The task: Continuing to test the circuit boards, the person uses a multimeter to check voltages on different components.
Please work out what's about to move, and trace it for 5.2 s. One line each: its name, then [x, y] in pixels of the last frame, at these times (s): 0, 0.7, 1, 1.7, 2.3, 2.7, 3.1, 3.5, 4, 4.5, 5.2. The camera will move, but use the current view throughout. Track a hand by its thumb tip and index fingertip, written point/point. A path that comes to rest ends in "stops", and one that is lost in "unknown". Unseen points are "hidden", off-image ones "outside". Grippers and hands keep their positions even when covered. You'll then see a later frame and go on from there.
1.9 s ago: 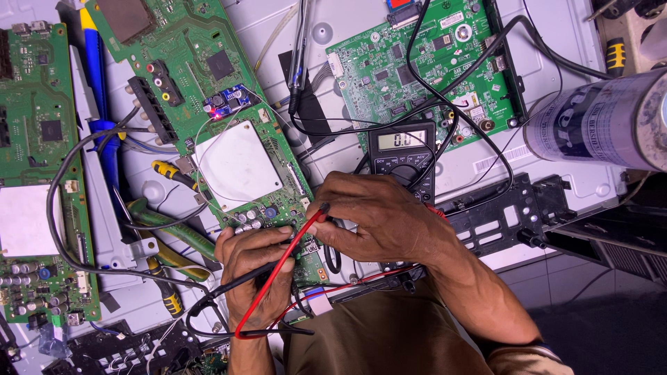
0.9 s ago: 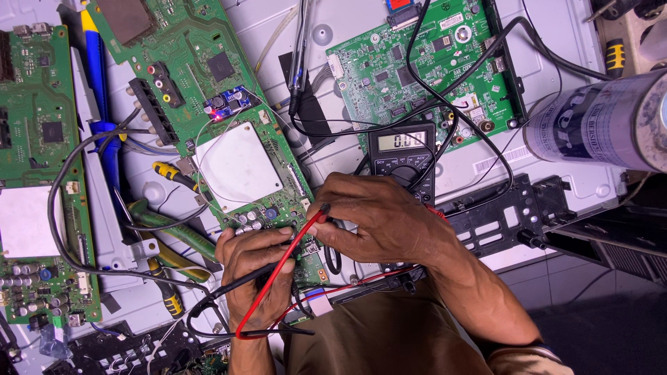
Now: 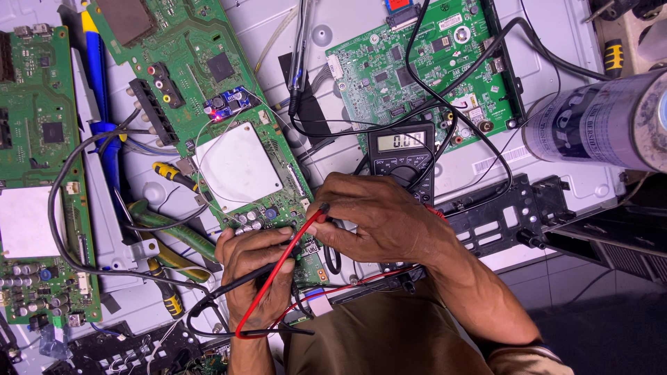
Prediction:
red multimeter probe: [320, 217] [319, 215] [316, 217] [333, 188] [336, 192] [338, 191] [337, 191] [339, 190] [340, 188] [340, 188] [344, 184]
right hand: [312, 226]/[316, 219] [314, 223]/[313, 219] [307, 233]/[309, 227] [311, 211]/[314, 211] [313, 217]/[314, 216] [315, 216]/[317, 214] [313, 217]/[316, 215] [316, 216]/[316, 212] [317, 214]/[318, 210] [318, 213]/[317, 208] [322, 210]/[320, 206]

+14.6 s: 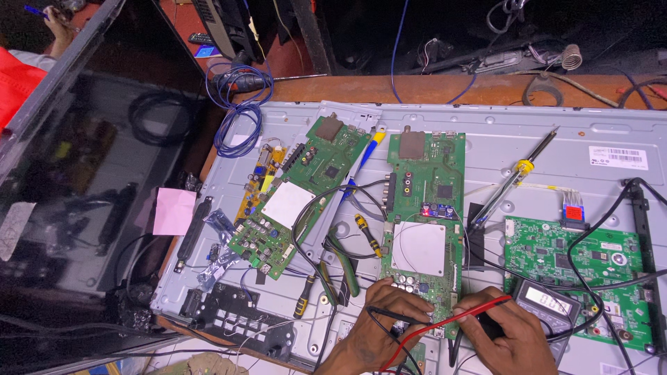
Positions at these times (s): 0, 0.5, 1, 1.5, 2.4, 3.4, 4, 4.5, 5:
right hand: [461, 315]/[456, 310] [462, 316]/[457, 310] [462, 316]/[455, 309] [461, 315]/[456, 310] [460, 315]/[456, 312] [461, 313]/[458, 305] [465, 310]/[462, 302] [468, 311]/[466, 304] [469, 309]/[469, 304]

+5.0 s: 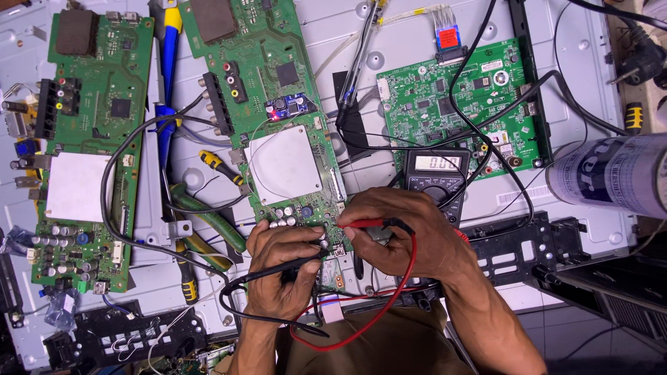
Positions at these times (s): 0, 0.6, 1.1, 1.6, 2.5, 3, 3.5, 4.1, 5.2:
right hand: [346, 225]/[342, 222] [349, 225]/[343, 221] [349, 222]/[344, 226] [349, 224]/[342, 226] [352, 225]/[345, 224] [358, 228]/[349, 220] [358, 226]/[350, 220] [364, 226]/[362, 231] [357, 225]/[352, 231]

